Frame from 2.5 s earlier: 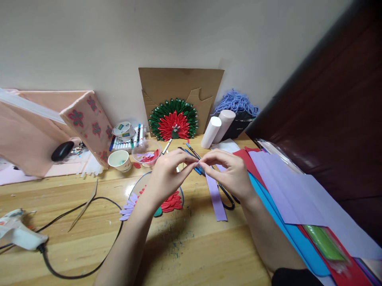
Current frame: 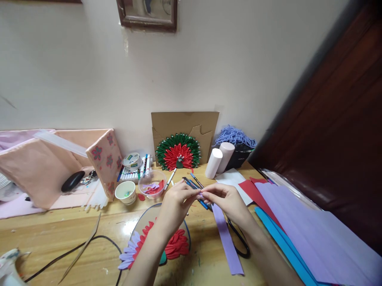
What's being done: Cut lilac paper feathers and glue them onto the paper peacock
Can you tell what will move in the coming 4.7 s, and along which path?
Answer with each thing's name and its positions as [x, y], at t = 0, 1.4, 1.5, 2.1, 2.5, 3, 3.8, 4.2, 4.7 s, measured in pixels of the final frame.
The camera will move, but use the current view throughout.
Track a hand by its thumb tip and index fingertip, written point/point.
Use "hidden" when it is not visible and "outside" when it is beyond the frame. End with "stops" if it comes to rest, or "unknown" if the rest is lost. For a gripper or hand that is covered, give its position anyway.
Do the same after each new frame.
small lilac paper feather: [201, 193] [202, 196] [201, 196] [195, 196] [197, 197] [211, 185] [197, 190] [198, 191] [196, 189]
left hand: [200, 195]/[206, 193] [201, 195]/[200, 201] [200, 194]/[201, 202] [194, 195]/[195, 200] [195, 195]/[194, 202] [185, 188]/[183, 193] [193, 190]/[192, 193] [196, 191]/[196, 194] [193, 185]/[193, 189]
right hand: [202, 193]/[200, 193] [206, 198]/[204, 199] [207, 199]/[203, 199] [197, 197]/[196, 197] [200, 195]/[199, 199] [209, 186]/[206, 188] [202, 193]/[201, 191] [201, 192]/[201, 194] [202, 196]/[202, 191]

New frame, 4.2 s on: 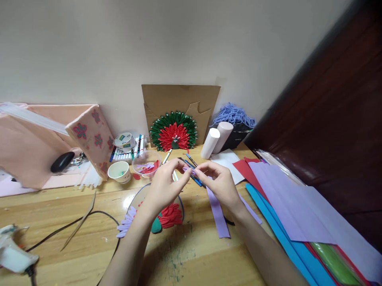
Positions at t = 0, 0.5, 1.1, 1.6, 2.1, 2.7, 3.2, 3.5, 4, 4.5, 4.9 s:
small lilac paper feather: [192, 170] [190, 168] [190, 166] [190, 166] [190, 167] [176, 190] [126, 238] [68, 253] outside outside outside
white hot glue gun: [13, 250] [13, 250] [13, 250] [13, 250] [13, 250] [13, 250] [13, 250] [13, 250] [11, 254] [10, 274] [15, 281]
left hand: [190, 169]/[189, 173] [187, 164]/[187, 168] [191, 164]/[191, 170] [191, 165]/[191, 169] [187, 161]/[188, 167] [162, 179]/[167, 194] [122, 231]/[120, 251] [58, 255]/[67, 259] outside outside outside
right hand: [195, 170]/[195, 173] [196, 175]/[196, 169] [199, 171]/[198, 172] [198, 171]/[197, 170] [198, 172]/[197, 173] [193, 197]/[183, 197] [149, 239]/[133, 251] [106, 237]/[93, 237] [4, 272]/[19, 258] outside outside

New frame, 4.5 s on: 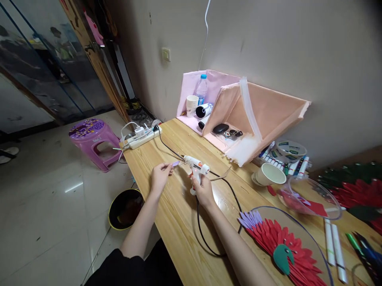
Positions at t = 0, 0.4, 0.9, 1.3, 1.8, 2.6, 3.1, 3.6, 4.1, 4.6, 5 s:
small lilac paper feather: [175, 164] [173, 162] [173, 162] [173, 162] [171, 161] [219, 182] [278, 201] [262, 200] [259, 200] [262, 207] [262, 209]
white hot glue gun: [196, 167] [193, 171] [193, 171] [192, 170] [195, 167] [192, 154] stops
left hand: [173, 164]/[173, 165] [171, 163]/[172, 164] [172, 163]/[172, 165] [171, 163]/[171, 164] [169, 162]/[169, 163] [216, 180]/[212, 176] [279, 199]/[274, 191] [261, 196]/[263, 194] [258, 194]/[260, 193] [261, 201]/[264, 201] [261, 203]/[263, 205]
right hand: [192, 175]/[189, 177] [190, 179]/[189, 184] [189, 179]/[190, 186] [189, 178]/[187, 179] [191, 173]/[187, 174] [233, 205]/[231, 192] [327, 259]/[315, 254] [274, 218]/[274, 218] [274, 219]/[274, 219] stops

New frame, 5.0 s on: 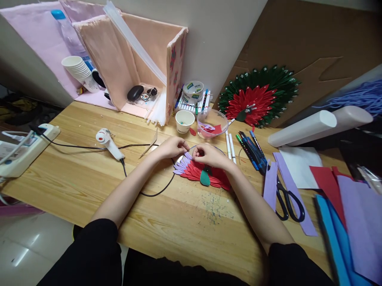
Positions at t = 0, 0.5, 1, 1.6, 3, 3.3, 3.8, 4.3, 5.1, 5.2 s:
left hand: [185, 151]/[188, 151] [187, 152]/[191, 153] [189, 153]/[193, 151] [191, 153]/[192, 149] [192, 157]/[191, 158] [191, 158]/[190, 158] [192, 157]/[189, 158] [192, 158]/[190, 159] [185, 154]/[184, 155] [185, 155]/[184, 155]
right hand: [195, 159]/[194, 159] [195, 159]/[194, 159] [195, 159]/[194, 159] [195, 158]/[194, 158] [203, 144]/[203, 146] [201, 144]/[202, 147] [202, 144]/[202, 148] [201, 154]/[198, 156] [197, 160]/[196, 163] [196, 160]/[195, 163]

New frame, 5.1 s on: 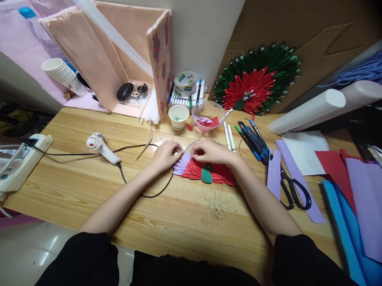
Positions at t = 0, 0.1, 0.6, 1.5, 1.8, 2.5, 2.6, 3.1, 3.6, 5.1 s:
wide folded lilac paper strip: [274, 174] [274, 174] [274, 174] [274, 174] [274, 174] [274, 174] [274, 174] [282, 184] [311, 178] [331, 136]
left hand: [183, 152]/[181, 153] [183, 152]/[182, 153] [183, 152]/[182, 152] [186, 152]/[185, 153] [186, 152]/[185, 153] [163, 127]/[162, 145] [185, 143]/[180, 152] [283, 176]/[271, 170] [308, 183]/[291, 171] [330, 154]/[306, 158]
right hand: [195, 157]/[194, 160] [194, 157]/[194, 160] [194, 158]/[195, 161] [202, 146]/[202, 150] [202, 145]/[202, 149] [253, 147]/[251, 155] [265, 157]/[263, 158] [282, 172]/[285, 168] [324, 178]/[315, 167] [305, 183]/[308, 185]

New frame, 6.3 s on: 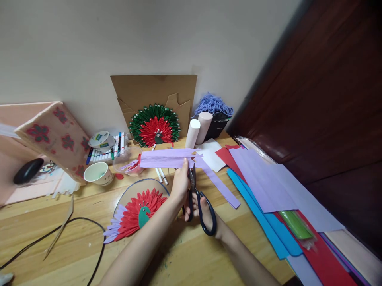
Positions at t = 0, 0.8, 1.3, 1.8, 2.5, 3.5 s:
wide folded lilac paper strip: [167, 159] [169, 161] [173, 164] [175, 164] [181, 166] [186, 166]
black scissors: [198, 199] [197, 197] [200, 197] [198, 196] [203, 192] [215, 182]
left hand: [188, 158]/[196, 164] [182, 156]/[180, 154] [185, 161]/[178, 158] [186, 164]/[185, 164] [192, 165]/[189, 166] [196, 172]/[195, 170]
right hand: [202, 195]/[183, 208] [193, 193]/[190, 201] [200, 193]/[190, 201] [198, 190]/[189, 200] [203, 186]/[194, 195] [217, 174]/[203, 185]

